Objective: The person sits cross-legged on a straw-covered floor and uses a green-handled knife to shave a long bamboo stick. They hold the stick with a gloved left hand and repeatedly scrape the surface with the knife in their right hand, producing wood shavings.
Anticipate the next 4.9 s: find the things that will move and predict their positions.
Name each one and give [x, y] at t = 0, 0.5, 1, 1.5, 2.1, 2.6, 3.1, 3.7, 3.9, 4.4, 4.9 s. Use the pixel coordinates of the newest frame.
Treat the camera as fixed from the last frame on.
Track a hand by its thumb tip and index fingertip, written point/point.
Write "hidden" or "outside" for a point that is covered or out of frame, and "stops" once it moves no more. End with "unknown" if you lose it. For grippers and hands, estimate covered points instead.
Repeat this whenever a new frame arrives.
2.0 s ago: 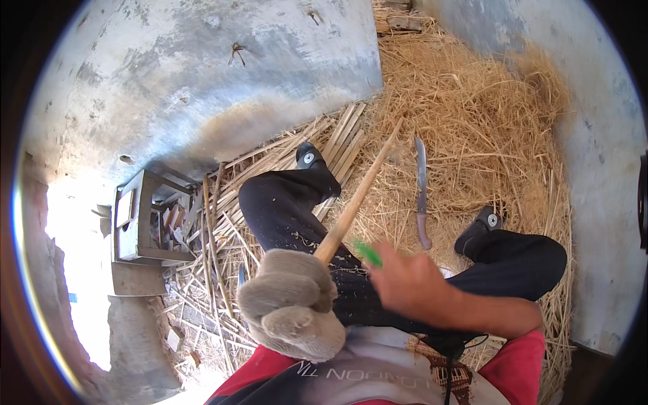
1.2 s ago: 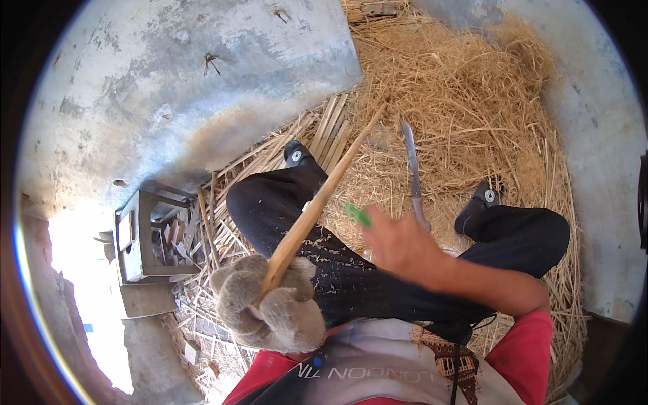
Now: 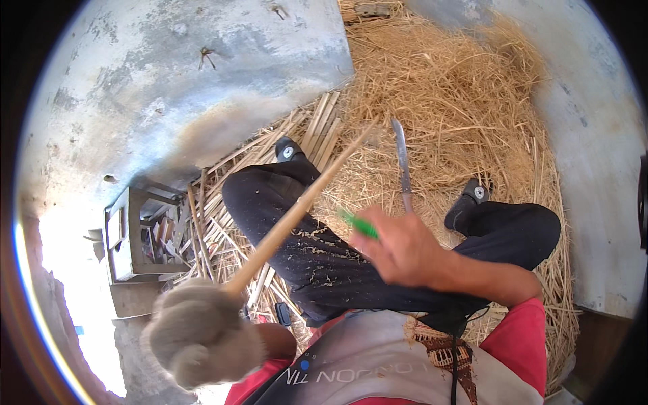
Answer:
long bamboo stick: [298, 211] [316, 213] [301, 218] [294, 212] [297, 220] [295, 229] [291, 233] [306, 214] [304, 211] [310, 204] [315, 208]
green-handled utility knife: [359, 225] [352, 220] [327, 261] [333, 246] [339, 223] [328, 236] [315, 246] [306, 255] [354, 191] [313, 248] [325, 220]
left hand: [225, 352]/[206, 329] [277, 330]/[219, 364] [274, 326]/[227, 358] [270, 330]/[230, 360] [269, 343]/[243, 369] [266, 341]/[249, 362] [262, 351]/[251, 362] [264, 345]/[250, 353] [268, 343]/[254, 351] [282, 344]/[267, 349] [284, 351]/[269, 354]
right hand: [353, 237]/[364, 224] [357, 254]/[361, 238] [346, 264]/[354, 249] [339, 263]/[347, 250] [341, 254]/[352, 240] [338, 258]/[350, 246] [330, 262]/[342, 252] [317, 263]/[333, 252] [341, 216]/[355, 210] [326, 248]/[341, 239] [333, 239]/[346, 230]

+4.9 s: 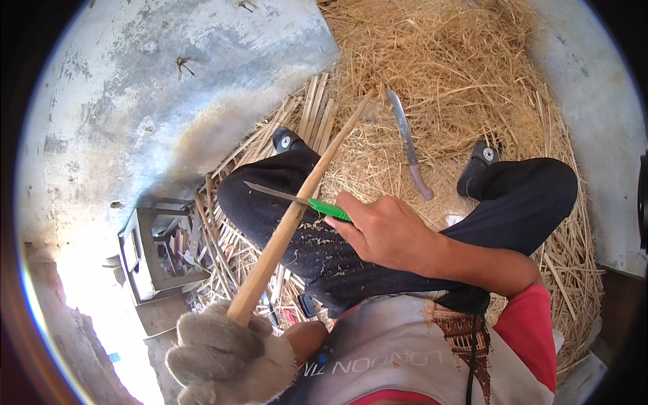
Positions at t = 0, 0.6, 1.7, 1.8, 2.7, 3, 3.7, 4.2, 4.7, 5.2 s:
long bamboo stick: [301, 200] [315, 193] [317, 185] [316, 192] [319, 193] [343, 209] [343, 204] [313, 207] [301, 205] [314, 200]
green-handled utility knife: [324, 208] [335, 208] [332, 210] [351, 179] [395, 140] [391, 141] [366, 201] [353, 200] [353, 191] [344, 202]
left hand: [286, 358]/[270, 363] [298, 358]/[281, 360] [292, 359]/[276, 354] [290, 363]/[275, 359] [293, 358]/[276, 348] [325, 397]/[325, 389] [317, 382]/[312, 376] [303, 330]/[280, 350] [262, 347]/[248, 347] [213, 350]/[229, 342]
right hand: [335, 227]/[348, 215] [344, 233]/[357, 213] [344, 208]/[353, 204] [348, 197]/[357, 193] [385, 147]/[395, 157] [385, 149]/[392, 158] [367, 213]/[378, 212] [350, 214]/[364, 209] [353, 201]/[364, 200] [342, 210]/[358, 200]

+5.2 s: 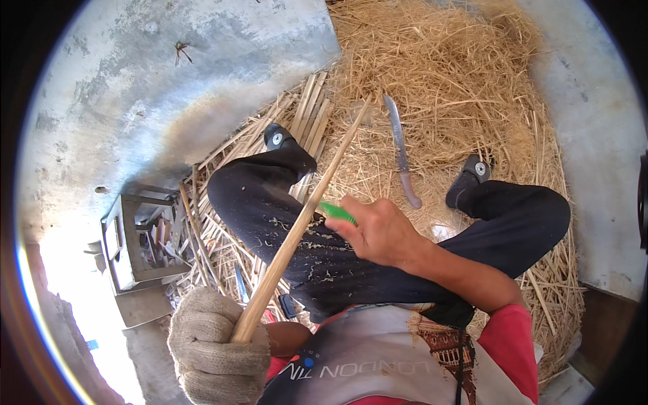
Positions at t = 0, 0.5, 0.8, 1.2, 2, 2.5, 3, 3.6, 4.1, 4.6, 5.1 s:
long bamboo stick: [309, 210] [282, 201] [299, 200] [302, 197] [295, 204] [296, 212] [287, 206] [288, 202] [292, 199] [286, 201] [295, 198]
green-handled utility knife: [334, 211] [320, 206] [361, 180] [322, 229] [359, 178] [328, 211] [356, 177] [332, 168] [343, 164] [343, 160] [350, 160]
left hand: [200, 365]/[216, 354] [153, 363]/[198, 356] [183, 368]/[225, 351] [183, 372]/[222, 355] [185, 373]/[221, 355] [182, 375]/[218, 355] [175, 377]/[215, 346] [170, 366]/[201, 349] [166, 361]/[199, 348] [143, 371]/[191, 360] [184, 352]/[205, 344]
right hand: [333, 219]/[348, 208] [317, 224]/[330, 219] [357, 191]/[370, 192] [332, 231]/[328, 225] [344, 194]/[351, 199] [321, 223]/[334, 218] [343, 193]/[356, 188] [337, 176]/[348, 172] [338, 176]/[347, 174] [343, 170]/[351, 173] [346, 170]/[355, 168]

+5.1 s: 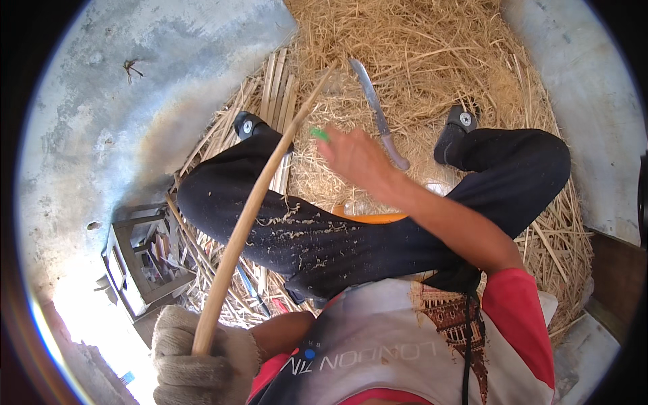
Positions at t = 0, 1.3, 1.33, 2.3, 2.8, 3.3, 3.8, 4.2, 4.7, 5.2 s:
long bamboo stick: [258, 192] [253, 180] [253, 184] [273, 221] outside outside [152, 45] [91, 115] [161, 141] [292, 209]
green-handled utility knife: [319, 134] [317, 122] [317, 122] [311, 158] outside [355, 19] [336, 57] [353, 65] [359, 92] [377, 109]
left hand: [183, 375]/[204, 361] [208, 361]/[221, 359] [209, 362]/[221, 360] [240, 362]/[244, 381] [239, 348]/[242, 323] [159, 83]/[186, 39] [125, 39]/[140, 47] [42, 128]/[62, 122] [145, 394]/[86, 318] [305, 273]/[300, 268]
right hand: [316, 145]/[328, 141] [323, 131]/[332, 128] [327, 129]/[336, 125] [287, 141]/[288, 159] outside [320, 66]/[277, 55] [308, 88]/[275, 84] [317, 106]/[299, 107] [340, 96]/[339, 71] [331, 96]/[309, 63]

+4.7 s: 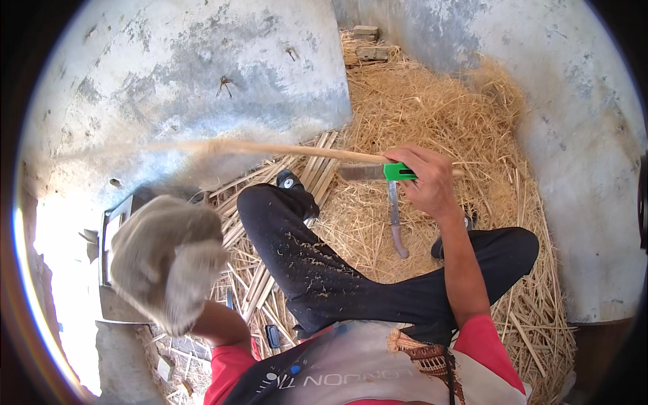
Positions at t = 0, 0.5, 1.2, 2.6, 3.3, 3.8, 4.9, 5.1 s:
long bamboo stick: [273, 149] [342, 220] [359, 185] [354, 210] [366, 208] [382, 206] [360, 210] [361, 209]
green-handled utility knife: [395, 172] [403, 180] [388, 184] [392, 176] [404, 179] [411, 177] [399, 171] [384, 204]
left hand: [228, 241]/[207, 185] [331, 265]/[323, 270] [349, 231]/[355, 252] [336, 246]/[342, 271] [359, 250]/[352, 243] [360, 253]/[370, 258] [346, 250]/[355, 256] [343, 257]/[353, 262]
right hand: [385, 172]/[388, 158] [382, 168]/[379, 148] [370, 197]/[380, 184] [389, 183]/[399, 178] [385, 183]/[381, 188] [394, 185]/[382, 184] [392, 180]/[406, 178] [379, 211]/[394, 201]

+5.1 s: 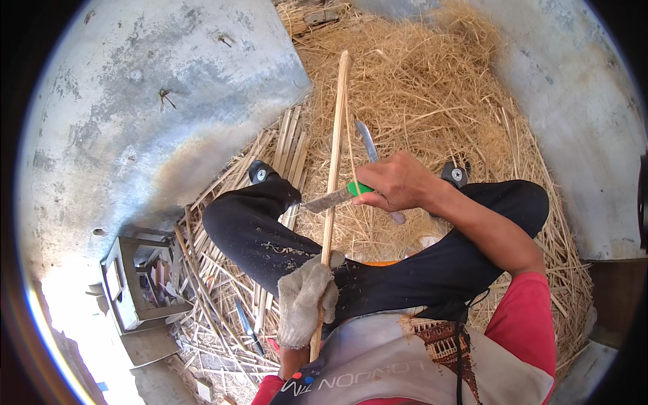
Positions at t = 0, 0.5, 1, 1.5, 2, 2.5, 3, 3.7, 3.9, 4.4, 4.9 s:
long bamboo stick: [331, 202] [350, 209] [330, 209] [337, 209] [328, 216] [330, 226] [322, 225] [332, 222] [340, 219] [326, 220] [335, 227]
green-handled utility knife: [357, 188] [383, 114] [354, 225] [368, 135] [356, 193] [357, 160] [347, 241] [365, 161] [374, 166] [352, 232] [377, 129]
left hand: [324, 266]/[337, 264] [338, 280]/[348, 279] [324, 263]/[337, 257] [332, 267]/[339, 265] [324, 270]/[334, 259] [327, 281]/[322, 264] [321, 272]/[331, 277] [324, 286]/[339, 273] [326, 286]/[344, 272] [316, 278]/[338, 267] [323, 282]/[340, 275]
right hand: [353, 199]/[367, 180] [376, 115]/[389, 129] [351, 242]/[365, 220] [359, 141]/[383, 137] [354, 201]/[368, 188] [349, 170]/[369, 159] [343, 250]/[360, 232] [357, 167]/[367, 170] [363, 171]/[371, 178] [345, 246]/[363, 228] [369, 132]/[388, 138]

